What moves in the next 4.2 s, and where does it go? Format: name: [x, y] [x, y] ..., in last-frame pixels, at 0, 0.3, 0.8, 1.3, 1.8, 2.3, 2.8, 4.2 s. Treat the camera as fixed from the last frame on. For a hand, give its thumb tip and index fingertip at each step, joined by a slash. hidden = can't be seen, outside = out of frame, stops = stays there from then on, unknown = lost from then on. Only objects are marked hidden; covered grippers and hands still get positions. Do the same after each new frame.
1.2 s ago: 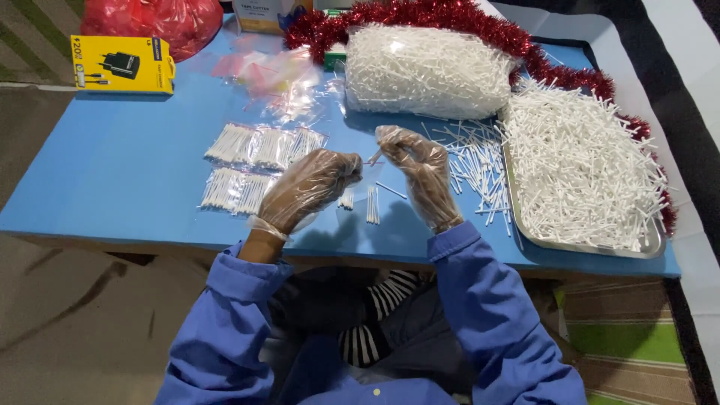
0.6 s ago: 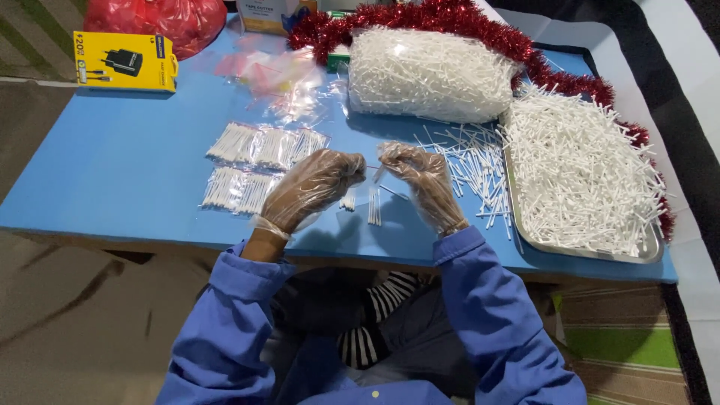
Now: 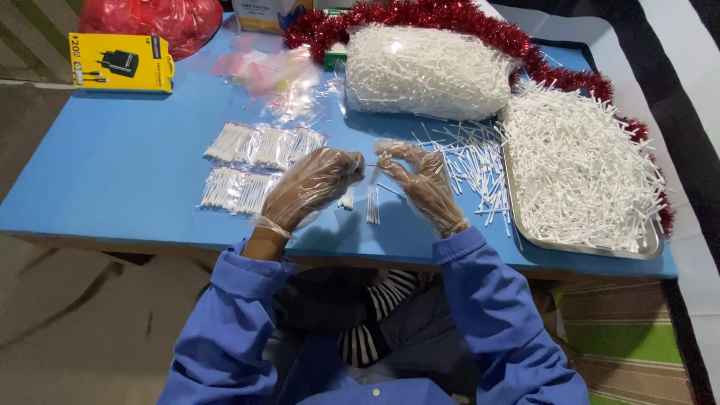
small clear zip bag: [364, 177] [365, 179] [355, 174] [350, 173] [347, 169] [349, 174] [351, 173] [355, 179]
white cotton swab: [390, 189] [390, 189] [390, 189] [390, 180] [390, 176] [387, 179] [389, 181] [394, 155]
left hand: [354, 183]/[359, 168] [352, 185]/[357, 169] [340, 184]/[340, 169] [338, 183]/[331, 182] [333, 182]/[330, 168] [355, 181]/[336, 174] [350, 184]/[336, 172] [348, 183]/[333, 183]
right hand: [380, 165]/[378, 154] [378, 166]/[373, 149] [418, 178]/[412, 178] [404, 176]/[407, 179] [399, 167]/[401, 167] [397, 174]/[404, 176] [405, 177]/[395, 180] [399, 149]/[399, 144]

